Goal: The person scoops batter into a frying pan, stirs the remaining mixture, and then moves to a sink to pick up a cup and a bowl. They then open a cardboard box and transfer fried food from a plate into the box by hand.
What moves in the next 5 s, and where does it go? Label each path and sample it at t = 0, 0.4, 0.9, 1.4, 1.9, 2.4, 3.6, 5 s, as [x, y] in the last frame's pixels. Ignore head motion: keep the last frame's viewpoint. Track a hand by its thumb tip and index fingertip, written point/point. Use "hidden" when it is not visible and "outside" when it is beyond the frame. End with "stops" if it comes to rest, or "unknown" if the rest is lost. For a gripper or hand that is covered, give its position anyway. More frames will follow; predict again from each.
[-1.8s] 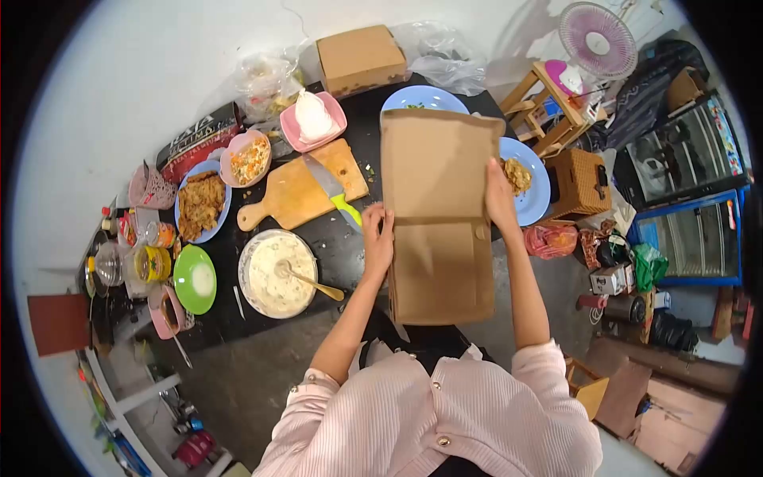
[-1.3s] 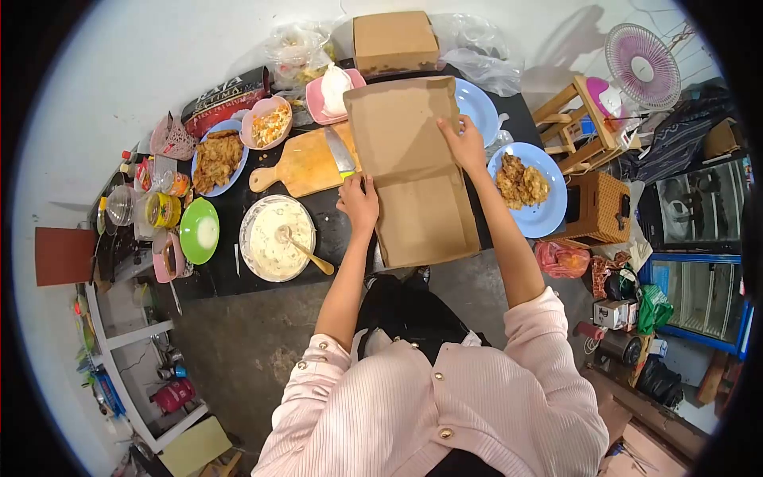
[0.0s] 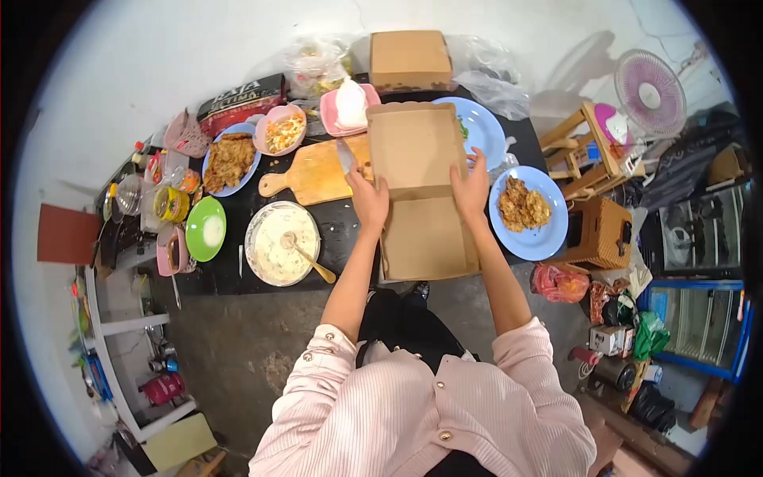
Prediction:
blue plate piled with fritters: [230, 161] [230, 161] [230, 161] [230, 161] [230, 161] [226, 163] [241, 197] [333, 268]
golden fried fritter: hidden hidden hidden hidden hidden hidden [264, 208] [443, 175]
left hand: [382, 178]/[357, 161] [357, 180]/[323, 168] [242, 234]/[241, 232] [200, 194]/[195, 192] [202, 172]/[207, 178] [195, 173]/[201, 179] [191, 218]/[213, 204] [290, 317]/[304, 295]
right hand: [455, 167]/[475, 149] [439, 161]/[474, 144] [281, 185]/[286, 173] [241, 179]/[257, 174] [246, 179]/[259, 162] [244, 178]/[254, 164] [275, 200]/[284, 172] [476, 164]/[470, 163]

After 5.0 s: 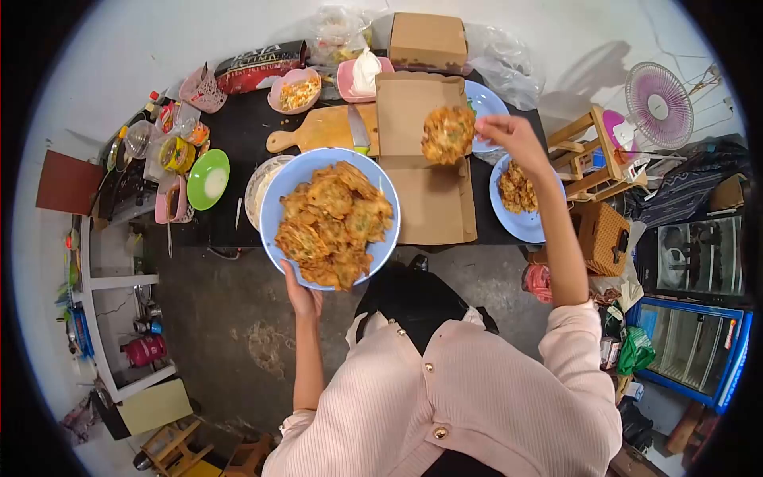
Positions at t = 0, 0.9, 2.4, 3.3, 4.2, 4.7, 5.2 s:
blue plate piled with fritters: [330, 218] [330, 205] [319, 196] hidden [308, 201] [326, 201] [343, 193]
golden fried fritter: [448, 134] [394, 179] stops
golden fried fritter: [370, 219] [373, 208] [434, 188] hidden [427, 186] stops
golden fried fritter: [330, 196] [333, 183] [321, 172] [362, 171] [407, 178] stops
golden fried fritter: hidden hidden [361, 190] hidden [347, 197] [365, 198] [377, 183]
left hand: [281, 261]/[298, 243] [281, 246]/[299, 228] [273, 240]/[289, 222] unknown
right hand: [481, 127]/[475, 128] [415, 156]/[422, 153] [452, 170]/[451, 168] [382, 160]/[384, 153] [426, 180]/[422, 173] [424, 181]/[420, 175] [398, 179]/[398, 175]

